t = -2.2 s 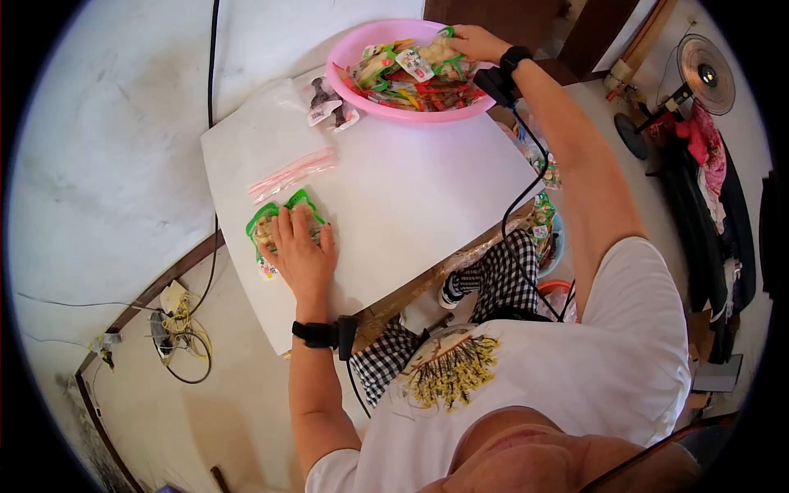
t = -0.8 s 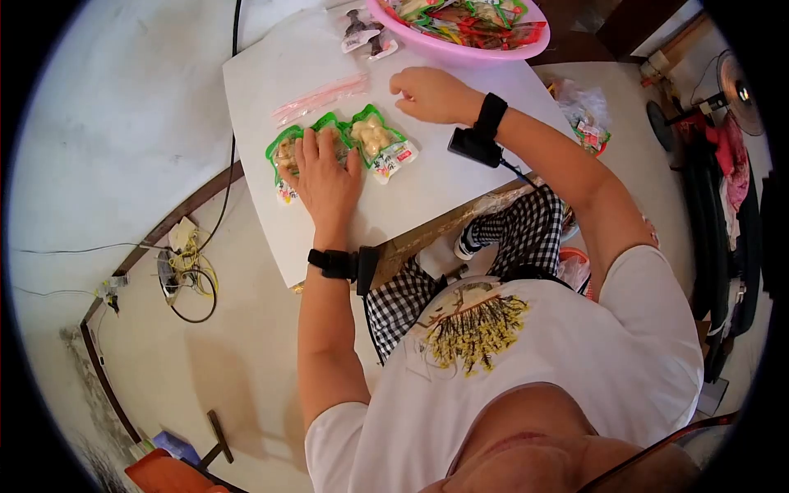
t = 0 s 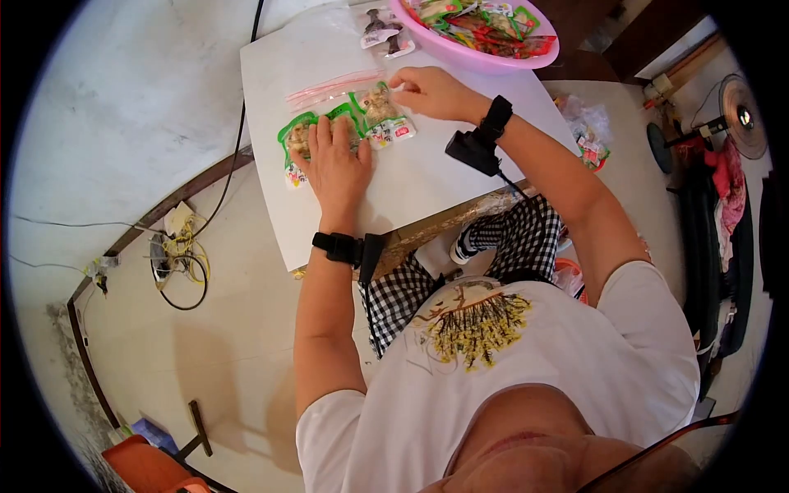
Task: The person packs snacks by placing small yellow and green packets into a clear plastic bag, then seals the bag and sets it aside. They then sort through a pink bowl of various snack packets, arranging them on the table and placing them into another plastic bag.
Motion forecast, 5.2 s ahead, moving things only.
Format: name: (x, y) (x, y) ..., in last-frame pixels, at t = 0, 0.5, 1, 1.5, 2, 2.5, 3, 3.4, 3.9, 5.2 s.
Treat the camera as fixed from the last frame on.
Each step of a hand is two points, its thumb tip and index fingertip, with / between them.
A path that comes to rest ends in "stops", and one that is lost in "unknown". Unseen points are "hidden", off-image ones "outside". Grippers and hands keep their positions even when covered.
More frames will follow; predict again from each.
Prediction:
green and yellow snack packet: hidden hidden (501, 18) outside (485, 42) (448, 135) (476, 138) (463, 120) (415, 97) hidden
right hand: (396, 99)/(395, 86) (511, 31)/(509, 29) (510, 27)/(513, 20) outside (505, 6)/(498, 10) (460, 102)/(457, 105) (493, 128)/(492, 117) (470, 149)/(452, 127) (429, 124)/(407, 109) (346, 83)/(347, 76)

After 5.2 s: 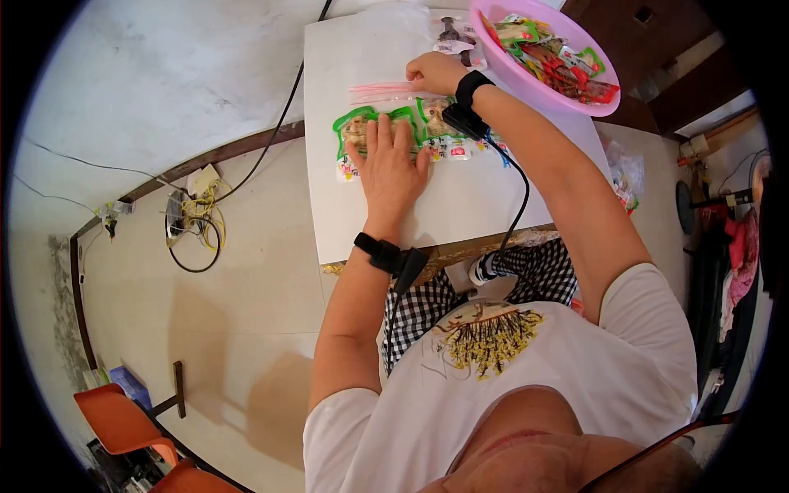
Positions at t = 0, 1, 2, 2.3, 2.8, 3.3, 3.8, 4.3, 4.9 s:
clear zip bag with pink seal: (388, 53) (420, 44) (528, 162) (529, 171) (545, 178) (565, 185) (559, 169) (553, 160) (549, 163)
left hand: (424, 149)/(405, 123) (425, 152)/(405, 125) (507, 219)/(503, 218) (504, 225)/(500, 222) (532, 228)/(527, 226) (550, 239)/(562, 229) (543, 224)/(556, 213) (531, 232)/(532, 227) (506, 160)/(494, 147)
right hand: (413, 86)/(415, 79) (449, 62)/(451, 59) (533, 227)/(534, 230) (532, 238)/(536, 240) (547, 236)/(546, 237) (560, 224)/(559, 219) (557, 220)/(555, 216) (574, 202)/(573, 198) (544, 223)/(544, 216)

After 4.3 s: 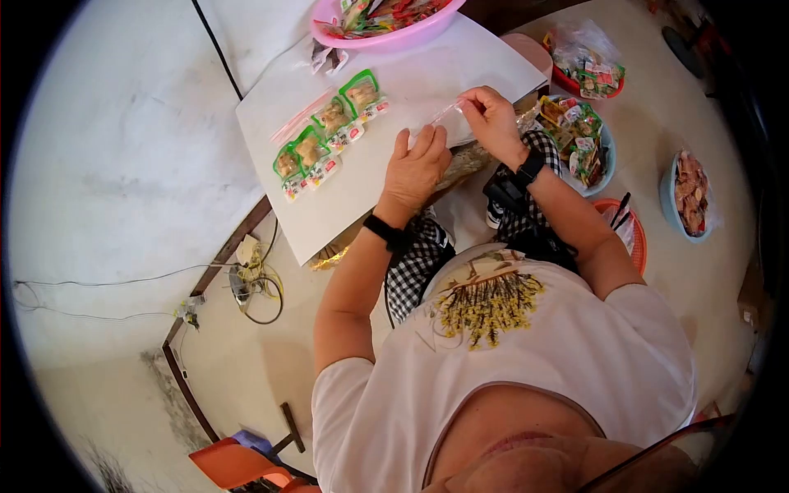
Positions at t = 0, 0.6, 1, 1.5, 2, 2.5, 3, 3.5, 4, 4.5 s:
green and yellow snack packet: (365, 96) (364, 94) (374, 88) (348, 114) (403, 198) (397, 184) (402, 148) (403, 137) (404, 106) (391, 90)
clear zip bag with pink seal: (415, 84) (418, 88) (426, 92) (420, 95) (396, 115) (391, 116) (400, 125) (412, 119) (415, 106) (408, 91)
left hand: (439, 156)/(438, 151) (379, 114)/(365, 111) (378, 106)/(357, 104) (346, 133)/(340, 123) (380, 214)/(384, 203) (378, 201)/(381, 186) (391, 176)/(383, 163) (400, 172)/(397, 164) (421, 141)/(420, 134) (408, 113)/(408, 112)
right hand: (462, 103)/(461, 100) (451, 141)/(446, 135) (459, 139)/(459, 135) (458, 135)/(458, 132) (431, 154)/(429, 151) (429, 162)/(422, 157) (421, 182)/(414, 181) (441, 170)/(433, 169) (446, 157)/(442, 154) (447, 144)/(443, 141)

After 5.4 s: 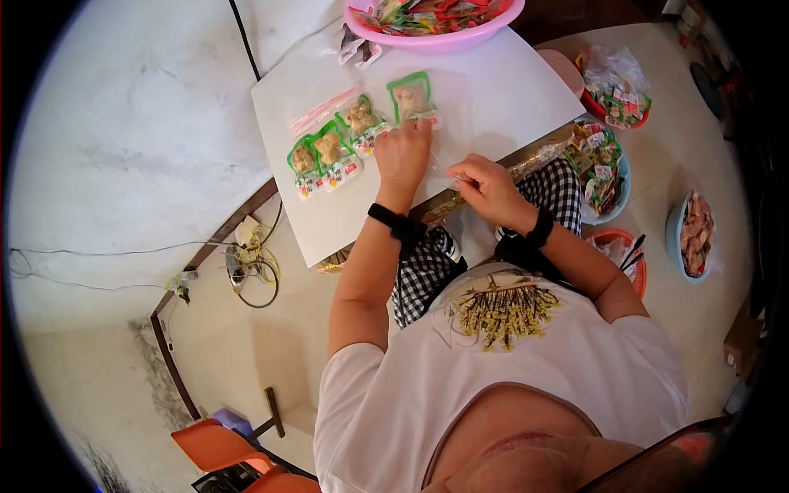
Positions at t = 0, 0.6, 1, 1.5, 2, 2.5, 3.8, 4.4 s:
green and yellow snack packet: (362, 123) (362, 118) (368, 111) (387, 226) (439, 161) (456, 109) stops
green and yellow snack packet: (304, 165) (304, 165) (304, 165) (304, 165) (304, 165) (304, 165) (304, 163) (333, 201)
clear zip bag with pink seal: (428, 123) (426, 125) (430, 127) (434, 130) (439, 131) (444, 122) (420, 137) (426, 131)
left hand: (424, 131)/(418, 135) (372, 131)/(343, 132) (374, 118)/(353, 121) (363, 227)/(365, 216) (423, 183)/(424, 174) (437, 134)/(447, 122) (310, 181)/(296, 188) (321, 223)/(322, 208)

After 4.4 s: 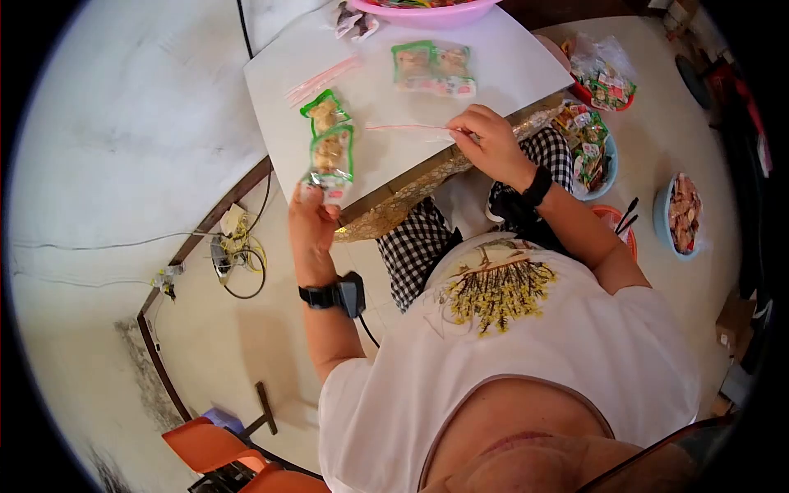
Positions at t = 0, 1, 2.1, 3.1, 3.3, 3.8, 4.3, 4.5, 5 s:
green and yellow snack packet: (329, 163) (413, 71) stops
green and yellow snack packet: (325, 115) (325, 115) (330, 118) (337, 139) (324, 159) (434, 158) (427, 132) (424, 143) (441, 127)
clear zip bag with pink seal: (427, 86) (432, 82) (426, 90) (427, 99) (430, 99) (449, 93) (451, 82) (452, 87) (451, 91)
left hand: (316, 183)/(318, 169) (401, 86)/(402, 75) (335, 130)/(318, 137) (337, 153)/(322, 152) (330, 172)/(324, 165) (425, 169)/(429, 153) (420, 141)/(421, 125) (415, 152)/(415, 131) (443, 143)/(440, 124)
right hand: (456, 133)/(455, 128) (444, 140)/(443, 135) (454, 143)/(453, 139) (461, 148)/(461, 144) (464, 144)/(463, 141) (465, 139)/(463, 134) (481, 131)/(478, 123) (489, 127)/(488, 121) (482, 145)/(479, 141)

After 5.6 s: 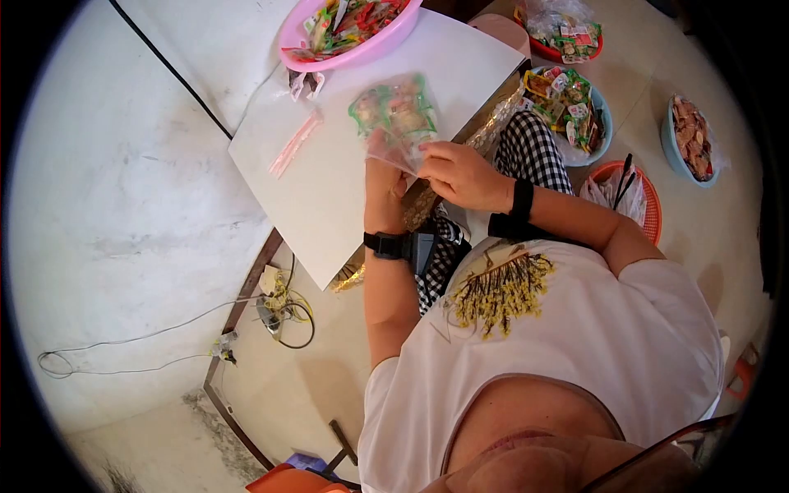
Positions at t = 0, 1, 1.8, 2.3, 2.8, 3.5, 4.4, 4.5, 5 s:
green and yellow snack packet: (411, 94) (404, 90) (406, 94) (405, 90) (401, 96) (397, 93) (399, 128) (396, 127) (391, 130)
green and yellow snack packet: (369, 110) (366, 108) (364, 114) (366, 108) (364, 112) (365, 114) (369, 171) stops
green and yellow snack packet: (374, 116) (371, 114) (372, 120) (373, 115) (372, 117) (372, 115) (375, 164) stops
green and yellow snack packet: (406, 121) (396, 108) (390, 111) (388, 105) (379, 118) (374, 115) (366, 149) (362, 147) (355, 148)
clear zip bag with pink seal: (394, 121) (393, 117) (389, 130) (384, 131) (380, 146) (371, 131) (343, 150) (341, 149) (336, 147)
left hand: (395, 132)/(394, 116) (400, 130)/(396, 114) (405, 128)/(396, 117) (397, 115)/(389, 104) (392, 216)/(387, 205) (344, 179)/(341, 178) (275, 170)/(269, 163) (275, 171)/(271, 164) (259, 163)/(261, 165)
right hand: (431, 176)/(426, 173) (435, 163)/(431, 160) (430, 171)/(425, 170) (432, 170)/(424, 166) (445, 183)/(432, 176) (431, 121)/(431, 114) (367, 70)/(376, 58) (361, 72)/(363, 62) (347, 52)/(348, 60)

